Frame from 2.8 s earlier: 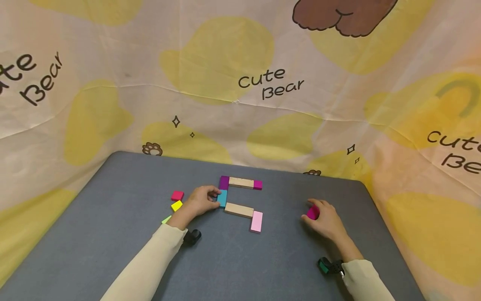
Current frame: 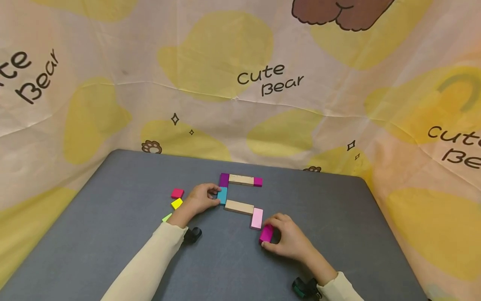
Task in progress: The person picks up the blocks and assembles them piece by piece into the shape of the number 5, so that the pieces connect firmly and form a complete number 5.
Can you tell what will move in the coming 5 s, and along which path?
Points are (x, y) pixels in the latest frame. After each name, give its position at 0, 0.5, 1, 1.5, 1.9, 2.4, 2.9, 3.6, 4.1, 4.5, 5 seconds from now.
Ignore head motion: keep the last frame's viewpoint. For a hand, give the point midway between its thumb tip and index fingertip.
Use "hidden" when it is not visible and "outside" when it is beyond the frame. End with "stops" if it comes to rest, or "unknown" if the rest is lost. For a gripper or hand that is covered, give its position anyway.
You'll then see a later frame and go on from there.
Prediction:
magenta rectangular block: (267, 234) (256, 243) (249, 246) (249, 245) (247, 243) (246, 239) stops
left hand: (218, 197) (218, 197) (217, 197) (217, 197) (217, 197) (217, 196) (217, 196) (212, 193) (194, 201) (184, 208) (183, 209)
right hand: (260, 236) (249, 245) (241, 249) (246, 246) (246, 244) stops

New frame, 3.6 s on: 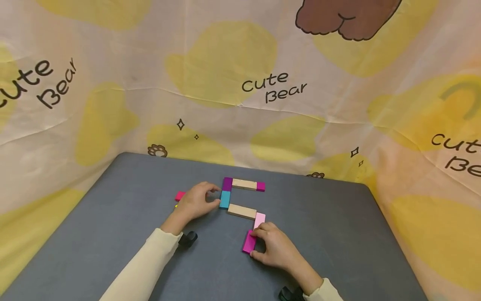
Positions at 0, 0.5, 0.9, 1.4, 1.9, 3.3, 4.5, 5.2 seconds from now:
green rectangular block: hidden (189, 210) (189, 210) (189, 212) (191, 213) (228, 245) (233, 248) (232, 247)
left hand: (216, 197) (198, 204) (189, 211) (187, 212) (190, 214) (228, 247) (235, 249) (229, 242)

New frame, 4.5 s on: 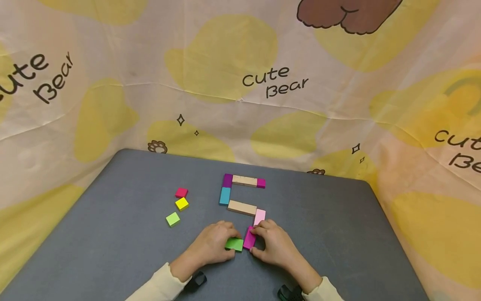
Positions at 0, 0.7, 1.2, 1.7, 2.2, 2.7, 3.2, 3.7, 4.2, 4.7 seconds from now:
light green square block: (173, 219) (173, 219) (173, 219) (173, 219) (173, 219) (173, 218) (178, 220) (193, 225) (203, 229) (212, 233)
left hand: (235, 246) (228, 239) (204, 225) (171, 216) (167, 219) (170, 221) (175, 223) (189, 227) (201, 231) (209, 235)

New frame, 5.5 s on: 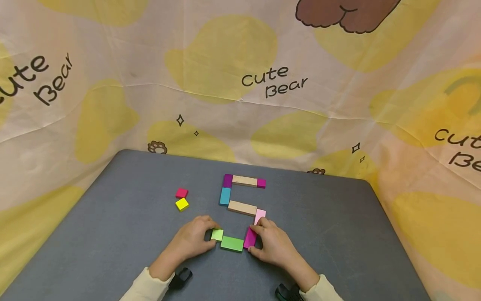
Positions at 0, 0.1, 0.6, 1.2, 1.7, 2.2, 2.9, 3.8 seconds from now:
yellow square block: (182, 204) (182, 204) (182, 204) (182, 204) (182, 204) (182, 204) (189, 208) (203, 222)
left hand: (215, 236) (215, 237) (213, 230) (190, 210) (179, 205) (176, 206) (185, 210) (198, 223)

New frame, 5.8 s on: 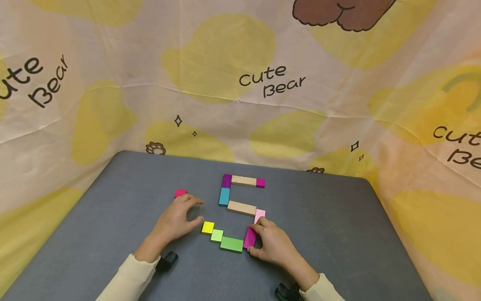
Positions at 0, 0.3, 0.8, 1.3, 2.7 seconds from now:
red square block: (180, 193) (180, 193) (180, 193) (181, 194) (202, 214)
left hand: (199, 211) (189, 199) (176, 194) (177, 195) (199, 216)

